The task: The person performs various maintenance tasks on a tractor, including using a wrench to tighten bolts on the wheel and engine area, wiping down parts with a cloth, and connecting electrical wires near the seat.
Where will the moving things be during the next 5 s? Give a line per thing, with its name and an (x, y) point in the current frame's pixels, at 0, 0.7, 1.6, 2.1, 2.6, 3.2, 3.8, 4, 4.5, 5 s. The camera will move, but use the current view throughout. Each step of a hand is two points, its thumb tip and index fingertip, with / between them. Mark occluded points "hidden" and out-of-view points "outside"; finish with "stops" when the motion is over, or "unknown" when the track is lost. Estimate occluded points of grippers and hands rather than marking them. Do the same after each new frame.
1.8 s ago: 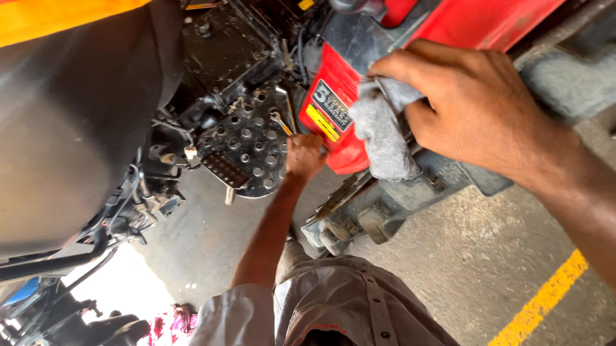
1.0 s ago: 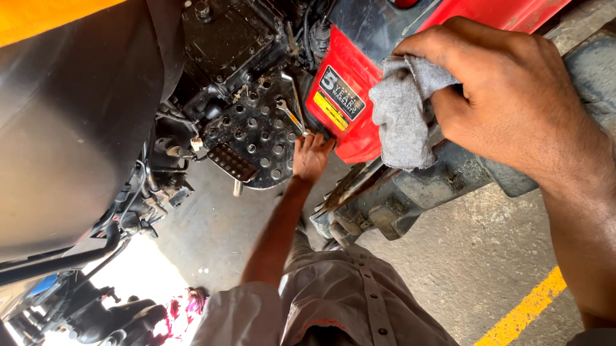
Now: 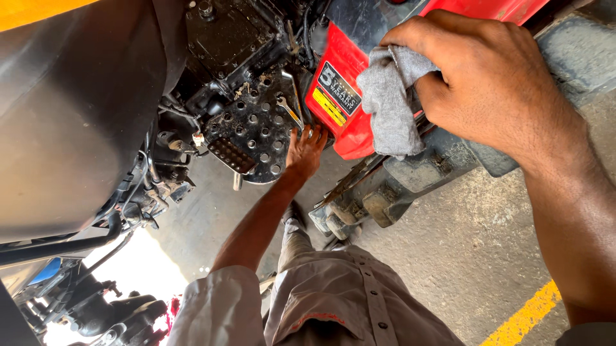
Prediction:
grey cloth rag: (393, 99) (340, 96) (298, 160) (441, 252) (489, 158) (518, 156) (570, 153) (594, 151) hidden hidden
left hand: (313, 153)/(324, 129) (269, 83)/(319, 63) (299, 127)/(293, 130) (404, 228)/(410, 209) (499, 154)/(485, 146) (486, 221)/(481, 207) (528, 247)/(522, 236) (595, 158)/(587, 144) outside outside
right hand: (434, 75)/(398, 35) (371, 68)/(330, 40) (407, 152)/(391, 133) (572, 141)/(549, 139) (495, 167)/(482, 148) (498, 202)/(482, 181) (543, 202)/(525, 201) outside/(610, 117) outside outside

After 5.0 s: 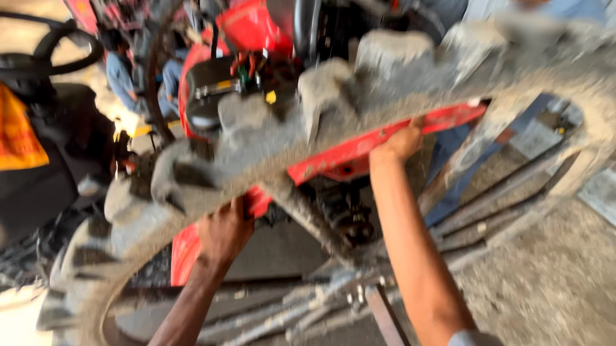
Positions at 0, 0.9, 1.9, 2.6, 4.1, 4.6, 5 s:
left hand: (244, 213)/(237, 194) (240, 204)/(237, 189) (236, 207)/(232, 188) (239, 209)/(231, 189) outside outside outside
right hand: (423, 111)/(413, 98) (419, 112)/(410, 98) (418, 113)/(409, 105) (420, 113)/(406, 103) outside outside outside

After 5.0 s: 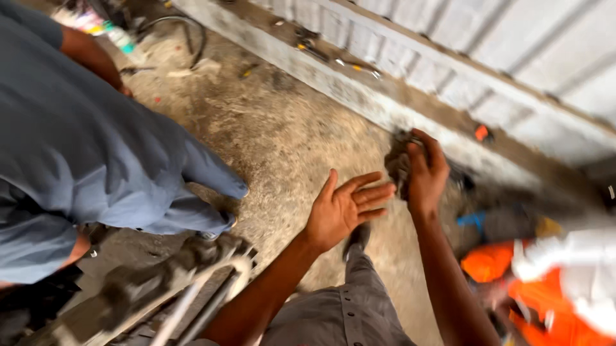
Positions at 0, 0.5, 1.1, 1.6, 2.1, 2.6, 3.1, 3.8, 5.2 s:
grey cloth rag: (400, 165) (361, 86) (312, 93) (309, 170) outside outside outside outside outside
left hand: (332, 170)/(381, 173) (373, 104)/(372, 101) (327, 101)/(322, 103) (303, 179)/(292, 175) outside outside outside outside outside
right hand: (413, 146)/(412, 133) (347, 65)/(340, 64) (305, 81)/(298, 81) (305, 160)/(298, 171) outside outside outside outside outside

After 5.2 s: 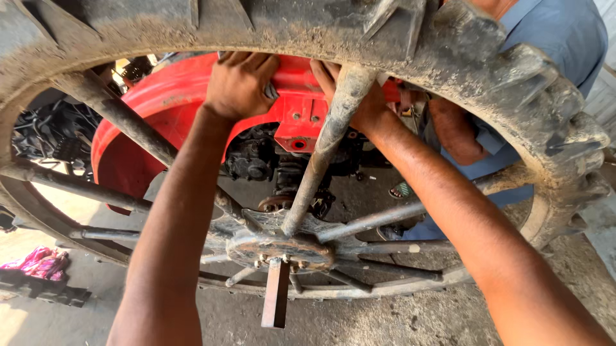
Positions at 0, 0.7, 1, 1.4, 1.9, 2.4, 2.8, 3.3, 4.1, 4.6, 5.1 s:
grey cloth rag: (269, 90) (271, 85) (270, 82) (269, 82) (267, 87) (247, 89) hidden hidden (233, 60) (229, 59) (227, 60)
left hand: (266, 69)/(275, 61) (267, 76)/(278, 50) (268, 72)/(276, 50) (268, 72)/(273, 48) (261, 86)/(265, 66) (254, 78)/(249, 64) (262, 83)/(257, 65) (266, 93)/(268, 72) (279, 76)/(282, 55) (277, 72)/(278, 52) (277, 83)/(277, 48)
right hand: (332, 83)/(319, 61) (331, 73)/(320, 51) (332, 77)/(319, 54) (327, 70)/(317, 46) (327, 78)/(318, 54) (319, 83)/(308, 63) (314, 83)/(300, 66) outside (319, 83)/(309, 60) (318, 87)/(304, 55) (330, 114)/(313, 69)

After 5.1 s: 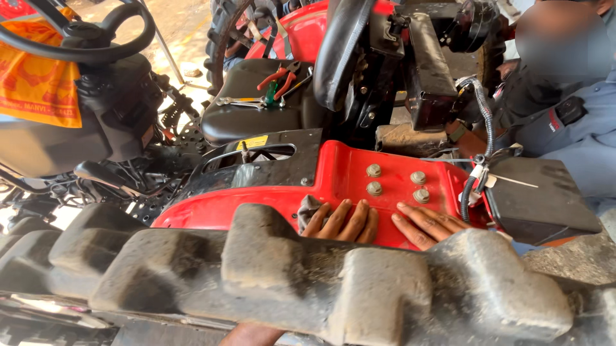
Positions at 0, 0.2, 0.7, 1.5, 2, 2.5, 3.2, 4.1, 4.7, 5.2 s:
grey cloth rag: (308, 210) (311, 209) (330, 220) (356, 236) (368, 257) (370, 250) hidden (366, 257) (368, 259) (369, 261)
left hand: (364, 247)/(370, 208) (365, 249)/(373, 210) (341, 253)/(354, 222) (346, 224)/(352, 220) (357, 250)/(360, 235) (358, 249)/(358, 240) (360, 252)/(360, 245) (358, 242)/(365, 232) (360, 248)/(366, 238) (357, 250)/(365, 239)
right hand: (417, 278)/(403, 221) (420, 282)/(410, 230) (416, 258)/(425, 229) (457, 298)/(458, 287) (351, 267)/(353, 267) (344, 239)/(342, 240) (352, 242)/(350, 246) (345, 233)/(367, 239) (344, 237)/(365, 232) (346, 239)/(366, 233)

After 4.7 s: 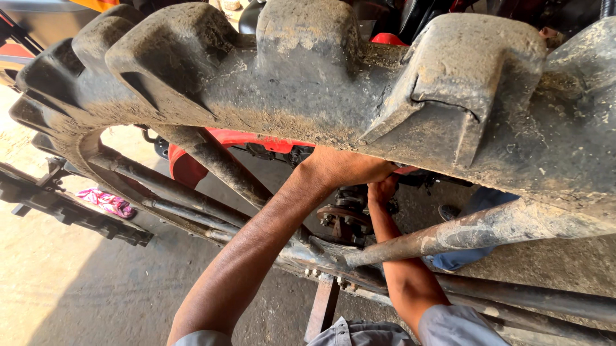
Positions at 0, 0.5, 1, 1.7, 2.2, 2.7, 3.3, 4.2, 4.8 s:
grey cloth rag: (398, 164) (400, 166) (394, 157) (319, 193) (330, 168) (330, 162) (332, 162) (338, 150) (339, 148)
left hand: (390, 153)/(399, 143) (387, 155)/(397, 144) (381, 151)/(385, 138) (355, 189)/(349, 176) (366, 170)/(359, 144) (368, 168)/(359, 148) (367, 165)/(358, 144) (361, 166)/(361, 160) (359, 166)/(359, 161)
right hand: (371, 166)/(393, 163) (372, 168)/(394, 164) (367, 170)/(367, 168) (384, 187)/(408, 164) (367, 170)/(403, 154) (369, 170)/(402, 152) (372, 169)/(400, 152) (366, 168)/(402, 149) (367, 165)/(397, 144)

